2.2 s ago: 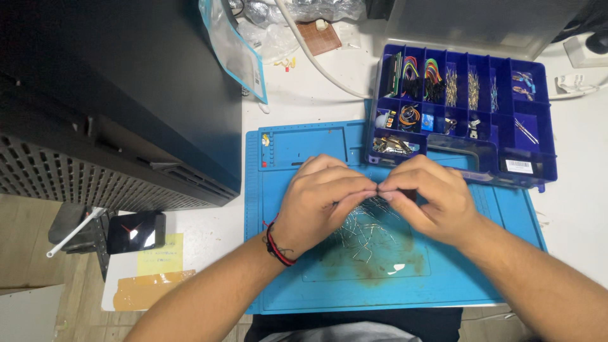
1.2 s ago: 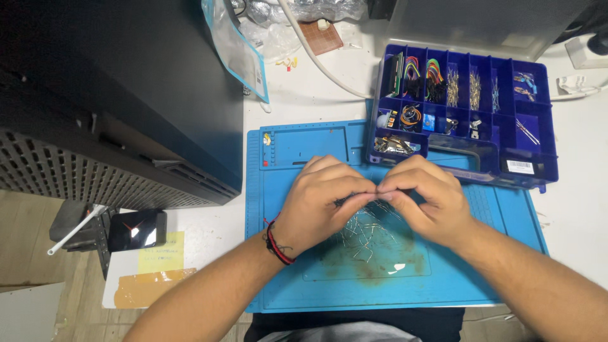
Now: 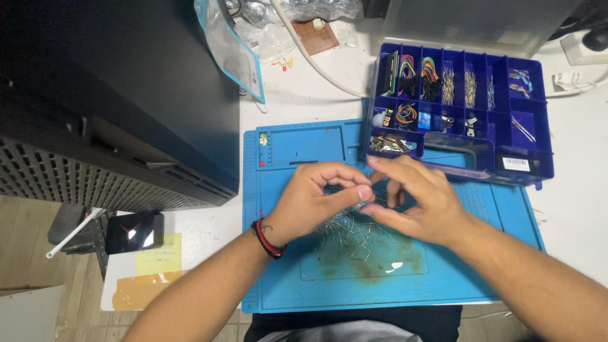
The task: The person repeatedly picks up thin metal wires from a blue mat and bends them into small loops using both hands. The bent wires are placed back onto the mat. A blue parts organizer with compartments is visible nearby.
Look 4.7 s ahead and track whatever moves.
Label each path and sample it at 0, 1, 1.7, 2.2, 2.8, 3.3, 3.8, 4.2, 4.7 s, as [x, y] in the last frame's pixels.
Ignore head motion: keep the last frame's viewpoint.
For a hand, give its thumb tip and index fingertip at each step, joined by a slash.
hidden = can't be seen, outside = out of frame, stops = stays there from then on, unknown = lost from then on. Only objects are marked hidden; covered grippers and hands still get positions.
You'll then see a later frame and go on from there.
thin metal wire (resistor): hidden hidden hidden hidden hidden [368, 181] [370, 186] [373, 195] [375, 195]
left hand: [367, 193]/[368, 186] [360, 179]/[366, 175] [330, 164]/[340, 154] [318, 177]/[327, 180] [345, 181]/[348, 180] [362, 183]/[366, 174] [362, 185]/[367, 180] [367, 190]/[369, 184] [368, 188]/[371, 182]
right hand: [366, 204]/[370, 162] [455, 100]/[484, 49] [460, 107]/[499, 116] [396, 175]/[395, 162] [384, 196]/[399, 181] [382, 209]/[412, 205] [380, 199]/[388, 180] [372, 201]/[377, 197] [374, 198]/[381, 197]

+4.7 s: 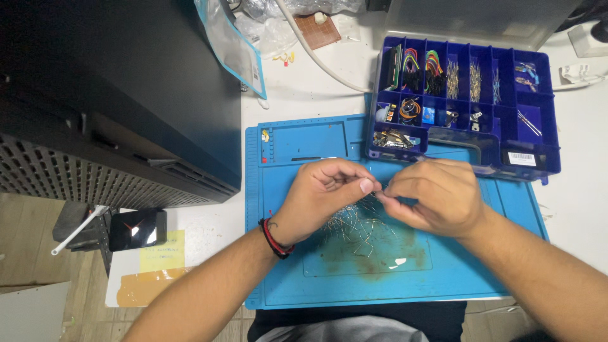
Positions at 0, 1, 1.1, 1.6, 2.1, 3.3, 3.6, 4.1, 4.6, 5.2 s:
thin metal wire (resistor): [379, 191] [383, 192] [383, 192] [379, 192] [383, 189] [373, 192] [383, 180] [496, 65] hidden hidden
left hand: [372, 184]/[375, 178] [378, 188]/[382, 181] [377, 185]/[380, 181] [372, 183]/[375, 179] [375, 185]/[379, 177] [380, 198]/[382, 193] [370, 181]/[373, 175] [339, 149]/[339, 144] [348, 168]/[356, 159] [323, 177]/[321, 186]
right hand: [378, 194]/[385, 193] [381, 194]/[390, 194] [382, 196]/[391, 195] [380, 205]/[388, 187] [382, 192]/[389, 188] [381, 197]/[390, 194] [391, 181]/[399, 181] [505, 80]/[515, 90] [489, 83]/[519, 81] [426, 137]/[436, 128]

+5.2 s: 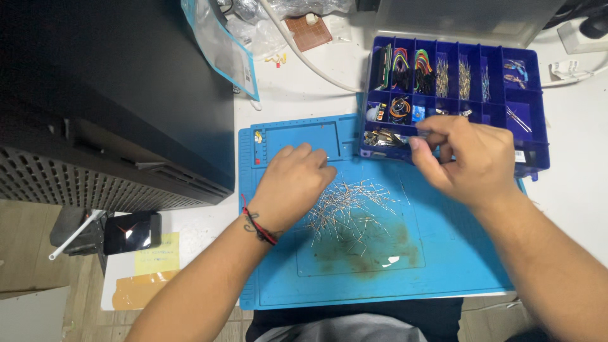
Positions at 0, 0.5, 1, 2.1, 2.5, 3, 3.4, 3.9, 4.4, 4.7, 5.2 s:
left hand: [316, 177]/[314, 185] [328, 181]/[325, 176] [359, 189]/[358, 189] [361, 182]/[364, 180] [361, 183]/[365, 181] [360, 179]/[364, 180] [363, 190]/[370, 193] [364, 190]/[368, 187] [359, 182]/[367, 167] [361, 184]/[366, 171] [369, 195]/[371, 184]
right hand: [416, 136]/[426, 126] [408, 143]/[415, 133] [373, 186]/[370, 177] [377, 180]/[379, 177] [374, 182]/[381, 183] [374, 185]/[377, 178] [377, 188]/[372, 188] [379, 186]/[373, 186] [378, 188]/[379, 175] [371, 192]/[373, 180] [371, 189]/[375, 187]

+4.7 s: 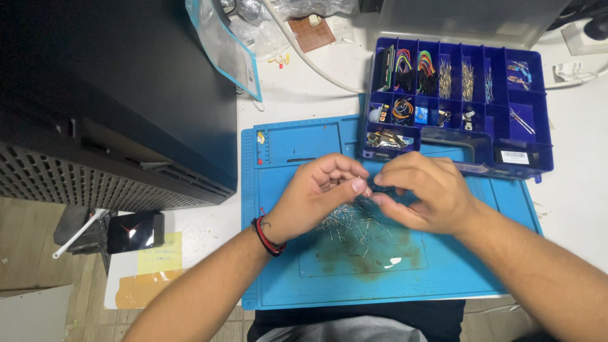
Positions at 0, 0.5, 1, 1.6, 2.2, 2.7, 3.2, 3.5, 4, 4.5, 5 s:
thin metal wire (resistor): [371, 189] [374, 191] [378, 190] [368, 184] [369, 177] [370, 182] [372, 180] [369, 181] [365, 182] [361, 183] [363, 176]
left hand: [363, 185]/[369, 173] [372, 197]/[373, 185] [370, 191]/[375, 187] [363, 187]/[366, 180] [356, 180]/[360, 178] [361, 183]/[367, 179] [357, 180]/[364, 177] [339, 157]/[343, 152] [339, 154]/[342, 146] [352, 166]/[355, 160] [350, 168]/[355, 163]
right hand: [374, 194]/[375, 181] [373, 191]/[377, 189] [375, 193]/[379, 185] [376, 180]/[373, 177] [404, 157]/[401, 158] [378, 182]/[374, 176] [380, 175]/[379, 177] [373, 181]/[371, 181] [365, 188]/[366, 189] [367, 186]/[373, 185] [374, 184]/[372, 181]

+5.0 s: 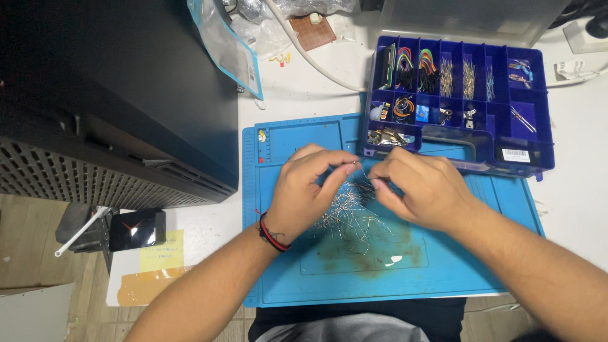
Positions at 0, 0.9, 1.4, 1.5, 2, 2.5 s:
left hand: [352, 166]/[357, 161] [365, 183]/[362, 174] [360, 182]/[365, 179] stops

